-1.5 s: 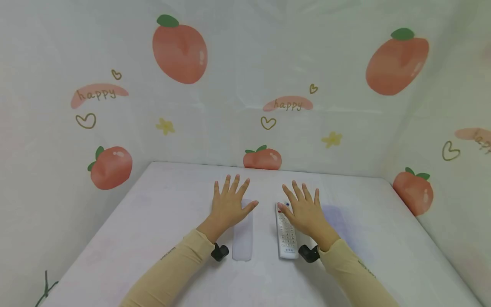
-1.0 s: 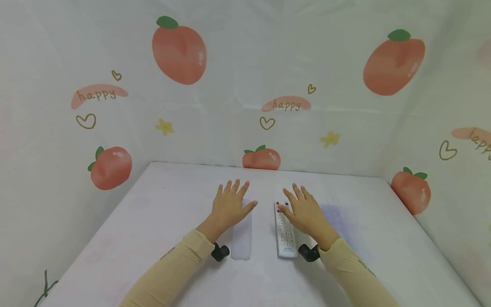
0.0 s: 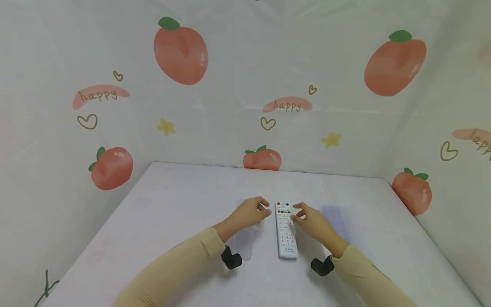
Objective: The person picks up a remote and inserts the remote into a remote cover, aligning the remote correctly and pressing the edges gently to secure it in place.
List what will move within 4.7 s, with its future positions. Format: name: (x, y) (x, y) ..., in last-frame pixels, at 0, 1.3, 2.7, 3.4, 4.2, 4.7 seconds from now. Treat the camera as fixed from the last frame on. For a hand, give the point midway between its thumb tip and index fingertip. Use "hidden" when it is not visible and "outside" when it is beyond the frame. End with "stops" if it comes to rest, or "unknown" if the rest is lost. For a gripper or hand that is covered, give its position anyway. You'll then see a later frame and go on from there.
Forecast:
white remote control: (286, 230) (286, 229) (282, 201) (280, 209) stops
left hand: (268, 211) (279, 223) (274, 206) (272, 201) (268, 202) (240, 204)
right hand: (291, 214) (288, 222) (283, 201) stops

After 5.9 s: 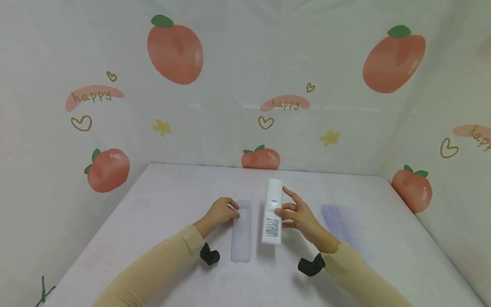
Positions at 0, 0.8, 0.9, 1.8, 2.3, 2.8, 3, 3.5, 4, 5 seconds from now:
white remote control: (272, 211) (257, 193) (257, 192) (252, 196) (249, 197) (250, 197) (251, 195) (257, 189) (262, 186) (261, 179)
translucent remote cover: (242, 231) (241, 231) (241, 231) (241, 232) (240, 231) (241, 232) (242, 233) (248, 232) (253, 233) (261, 226)
left hand: (236, 216) (236, 215) (236, 215) (235, 214) (234, 214) (237, 212) (239, 209) (246, 206) (252, 206) (255, 199)
right hand: (277, 200) (263, 183) (263, 183) (257, 186) (254, 188) (254, 189) (256, 187) (262, 180) (267, 178) (267, 206)

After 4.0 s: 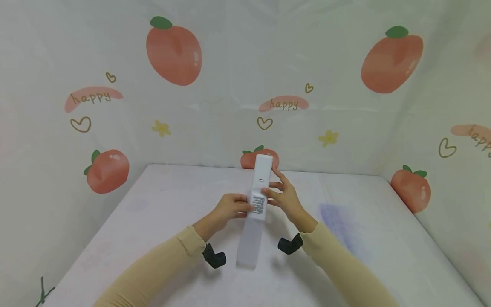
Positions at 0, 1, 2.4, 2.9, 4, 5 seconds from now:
translucent remote cover: (251, 233) (259, 227) (258, 226) (261, 225) (264, 229) (264, 229)
left hand: (251, 206) (254, 199) (253, 198) (255, 199) (258, 205) (262, 193)
right hand: (266, 178) (266, 206) (270, 207) (274, 208) (272, 202) (270, 202)

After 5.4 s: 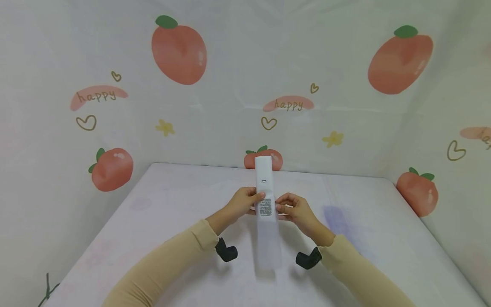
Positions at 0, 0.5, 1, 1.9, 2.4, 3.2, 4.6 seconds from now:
white remote control: (265, 188) (266, 191) (268, 190) (276, 184) (279, 189) (274, 196) (266, 190)
right hand: (275, 206) (276, 202) (273, 199) (273, 191) (271, 196) (269, 201) (275, 204)

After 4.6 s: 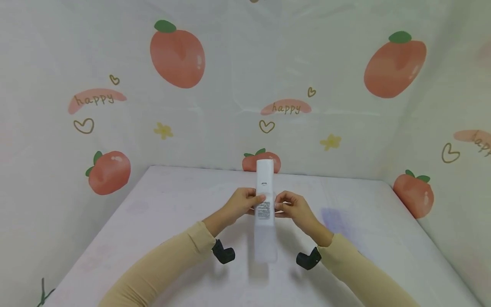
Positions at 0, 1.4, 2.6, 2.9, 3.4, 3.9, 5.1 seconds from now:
white remote control: (265, 192) (279, 190) (275, 197) (273, 200) (272, 195) stops
right hand: (273, 206) (278, 196) (270, 199) (269, 202) (269, 197) (271, 193) (277, 199)

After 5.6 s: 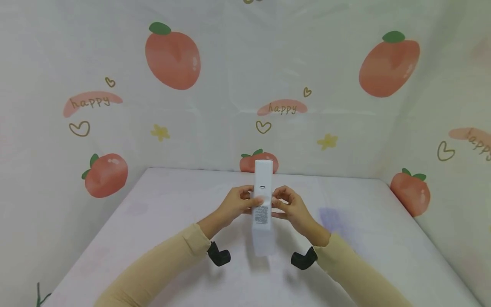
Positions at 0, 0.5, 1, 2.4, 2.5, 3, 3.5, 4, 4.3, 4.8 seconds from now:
white remote control: (262, 194) (272, 194) (272, 197) (272, 201) (272, 201) (265, 194) (266, 201) (267, 200) (266, 199) (266, 207)
left hand: (262, 197) (255, 193) (259, 205) (263, 198) (264, 199) (259, 192) (264, 200) (266, 198) (265, 198) (264, 208)
right hand: (270, 198) (272, 196) (270, 194) (269, 198) (268, 198) (275, 196) (272, 212) (276, 200) (275, 196) (268, 204)

